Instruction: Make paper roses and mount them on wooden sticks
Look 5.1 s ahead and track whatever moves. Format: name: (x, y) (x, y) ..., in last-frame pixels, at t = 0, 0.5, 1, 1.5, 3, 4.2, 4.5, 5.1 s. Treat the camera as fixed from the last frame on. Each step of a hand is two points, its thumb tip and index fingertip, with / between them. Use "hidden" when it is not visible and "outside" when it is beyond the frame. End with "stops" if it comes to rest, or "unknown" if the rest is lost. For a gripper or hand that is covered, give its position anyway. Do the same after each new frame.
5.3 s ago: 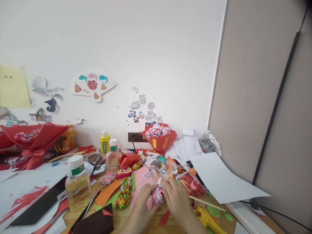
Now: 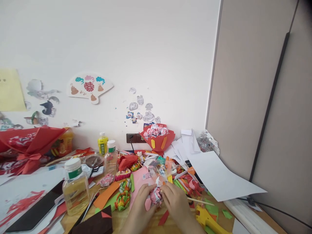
left hand: (156, 202)/(158, 188) (157, 202)/(158, 188) (154, 201)/(158, 187) (153, 198)/(155, 184) (154, 192)/(154, 182) (154, 187)/(156, 187) (154, 187)/(156, 186) (155, 190)/(157, 188)
right hand: (164, 189)/(160, 194) (164, 188)/(160, 195) (164, 188)/(162, 193) (163, 193)/(156, 186) (162, 192)/(160, 193) (162, 195)/(159, 191) (162, 193)/(158, 195) (162, 194)/(159, 197)

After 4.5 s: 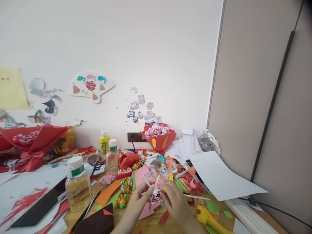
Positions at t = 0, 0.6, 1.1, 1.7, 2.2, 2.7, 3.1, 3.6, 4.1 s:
lollipop flower with pink paper petals on a wooden stick: (156, 193) (156, 195) (156, 195) (156, 200) (154, 199) (155, 199) (156, 198) (155, 197) (155, 194)
left hand: (155, 186)/(157, 184) (157, 188)/(158, 186) (158, 189)/(159, 187) (158, 190)/(158, 194) (155, 188)/(154, 197) (156, 188)/(158, 192) (158, 189)/(159, 191) stops

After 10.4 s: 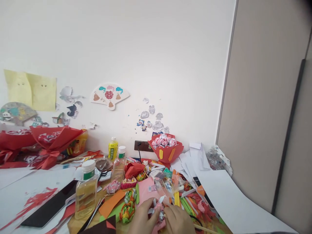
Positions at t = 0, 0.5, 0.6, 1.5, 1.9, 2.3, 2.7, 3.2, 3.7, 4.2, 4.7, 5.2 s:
left hand: (161, 204)/(160, 211) (160, 205)/(160, 196) (160, 204)/(160, 196) (159, 200)/(159, 194) (160, 200)/(159, 196) (160, 200)/(161, 198) (161, 202)/(162, 202) (161, 202)/(162, 204) (161, 202)/(161, 202) (161, 202)/(161, 206) stops
right hand: (168, 213)/(163, 210) (174, 209)/(168, 204) (174, 209)/(168, 204) (173, 209)/(167, 203) (172, 212)/(166, 207) (171, 214)/(165, 208) (170, 215)/(165, 211) (169, 215)/(165, 217) (170, 211)/(166, 207) (169, 214)/(163, 211) (168, 214)/(164, 212) (168, 215)/(164, 214)

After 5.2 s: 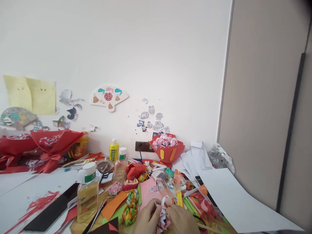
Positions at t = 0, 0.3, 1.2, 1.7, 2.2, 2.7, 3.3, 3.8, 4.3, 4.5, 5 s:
left hand: (162, 204)/(162, 209) (162, 204)/(162, 207) (162, 202)/(162, 206) (161, 201)/(162, 205) (161, 203)/(163, 205) (161, 202)/(163, 205) (162, 203)/(164, 204) stops
right hand: (170, 215)/(166, 214) (169, 215)/(166, 213) (171, 214)/(168, 211) (171, 212)/(166, 209) (172, 214)/(169, 209) (172, 214)/(169, 210) (172, 213)/(169, 210) (174, 212)/(169, 208) (173, 213)/(168, 210) (173, 214)/(168, 213) (173, 214)/(170, 216)

